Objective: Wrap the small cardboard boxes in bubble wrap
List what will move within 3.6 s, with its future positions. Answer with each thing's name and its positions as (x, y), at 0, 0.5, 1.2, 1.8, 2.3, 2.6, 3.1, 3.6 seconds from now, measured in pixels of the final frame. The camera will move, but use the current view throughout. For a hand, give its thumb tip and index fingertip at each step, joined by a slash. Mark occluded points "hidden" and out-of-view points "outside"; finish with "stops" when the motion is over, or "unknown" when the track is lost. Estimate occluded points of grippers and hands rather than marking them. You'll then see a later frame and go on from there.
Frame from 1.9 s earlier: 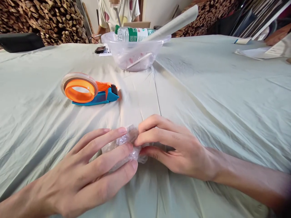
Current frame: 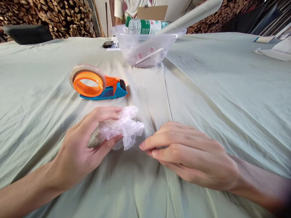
bubble wrap sheet: (121, 128) (123, 130) (118, 130) (118, 128) (118, 130) (117, 131) (117, 133) (123, 134)
strip of clear tape: (139, 147) (138, 151) (137, 149) (168, 141) (175, 137) (178, 134) (161, 114) (159, 111)
left hand: (115, 133)/(123, 117) (122, 136)/(129, 136) (111, 121)/(116, 126) (108, 121)/(113, 123) unknown
right hand: (154, 150)/(154, 162) (152, 155)/(153, 164) (157, 167)/(167, 183) (171, 142)/(178, 136) (179, 129)/(169, 119) (190, 130)/(171, 112) (174, 117)/(163, 101) (173, 108)/(164, 97)

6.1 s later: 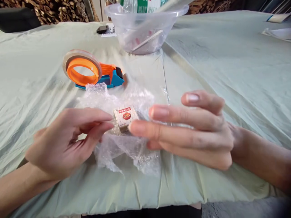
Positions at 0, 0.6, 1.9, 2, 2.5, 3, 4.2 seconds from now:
bubble wrap sheet: (125, 130) (131, 133) (143, 123) (143, 124) (138, 119) (145, 116) (151, 127)
small cardboard box with red label: (126, 117) (136, 110) (154, 102) (156, 100) (178, 75) (175, 80) (146, 105)
left hand: (110, 127)/(112, 126) (132, 140)/(128, 99) (136, 154)/(140, 105) (133, 157)/(142, 103) (126, 119)/(128, 108) (125, 121)/(134, 94) (136, 137)/(132, 90)
right hand: (148, 147)/(140, 126) (139, 121)/(129, 100) (152, 111)/(146, 96) (153, 110)/(147, 93) (174, 83)/(174, 62) (176, 78)/(175, 54) (150, 114)/(142, 97)

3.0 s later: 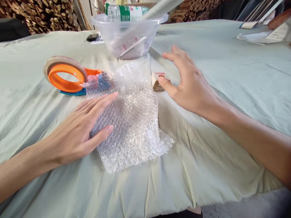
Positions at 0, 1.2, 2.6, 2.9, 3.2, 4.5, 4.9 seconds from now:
bubble wrap sheet: (130, 118) (136, 129) (136, 129) (137, 130) (134, 132) (134, 144) (135, 143)
small cardboard box with red label: (159, 82) (130, 107) (133, 107) (133, 107) (133, 107) (129, 110) (129, 110)
left hand: (110, 125)/(118, 96) (122, 140)/(115, 93) (109, 117)/(105, 92) (105, 108)/(98, 89) (105, 108)/(100, 91) (111, 124)/(134, 114) (112, 128)/(133, 120)
right hand: (159, 79)/(156, 57) (135, 116)/(124, 99) (148, 83)/(152, 82) (148, 88)/(153, 71) (148, 93)/(147, 76) (147, 94)/(149, 95) (136, 93)/(134, 99)

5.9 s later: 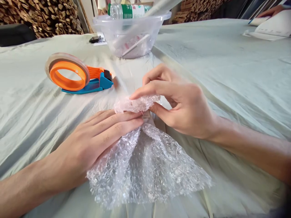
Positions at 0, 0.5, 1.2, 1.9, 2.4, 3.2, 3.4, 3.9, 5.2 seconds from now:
bubble wrap sheet: (145, 154) (155, 154) (150, 147) (134, 143) (128, 129) (121, 129) (123, 126) (128, 132) (128, 128)
left hand: (122, 138)/(142, 123) (120, 134)/(140, 123) (119, 135)/(137, 119) (122, 128)/(122, 129) (122, 123)/(124, 121) (115, 118)/(114, 89) (107, 116)/(107, 86) (128, 141)/(133, 118) (124, 136)/(136, 110)
right hand: (148, 99)/(132, 100) (155, 107)/(131, 111) (135, 126)/(131, 112) (143, 140)/(137, 135) (136, 135)/(142, 125) (133, 144)/(114, 129) (133, 141)/(120, 119) (135, 141)/(131, 118) (164, 86)/(149, 83)

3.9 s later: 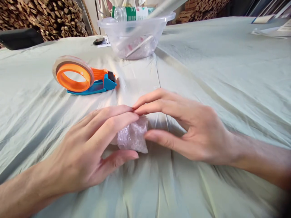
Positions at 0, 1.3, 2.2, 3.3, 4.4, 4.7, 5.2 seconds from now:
bubble wrap sheet: (132, 133) (132, 129) (132, 131) (133, 130) (140, 128) (139, 125) (142, 129)
strip of clear tape: hidden (149, 99) (147, 97) (175, 46) (138, 112) (137, 118) (148, 114)
left hand: (132, 142)/(136, 120) (128, 137)/(140, 112) (129, 140)/(140, 113) (114, 139)/(136, 111) (117, 133)/(135, 126) (115, 131)/(132, 135) (119, 129)/(133, 135)
right hand: (139, 143)/(135, 120) (167, 87)/(152, 84) (160, 92)/(150, 79) (179, 59)/(182, 47) (161, 103)/(159, 83) (163, 113)/(152, 92) (152, 113)/(151, 95)

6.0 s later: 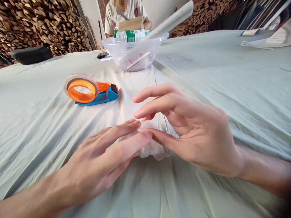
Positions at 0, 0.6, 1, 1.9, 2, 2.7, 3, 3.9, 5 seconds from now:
bubble wrap sheet: (150, 140) (145, 140) (144, 139) (146, 139) (146, 138) (138, 141) (138, 141) (130, 141) (135, 127)
strip of clear tape: (144, 125) (144, 122) (146, 123) hidden hidden hidden hidden (144, 154) (158, 106)
left hand: (128, 146)/(146, 135) (120, 148)/(143, 146) (127, 151)/(144, 147) (124, 151)/(145, 154) (125, 153)/(143, 155) (131, 156)/(128, 159) (130, 158)/(132, 154) (135, 150)/(135, 128) (124, 138)/(133, 113)
right hand: (142, 131)/(138, 125) (141, 118)/(146, 106) (138, 119)/(142, 115) (135, 119)/(138, 114) (136, 116)/(137, 115) (144, 128)/(148, 137) (144, 127)/(140, 132) (142, 155)/(143, 158) (158, 91)/(166, 96)

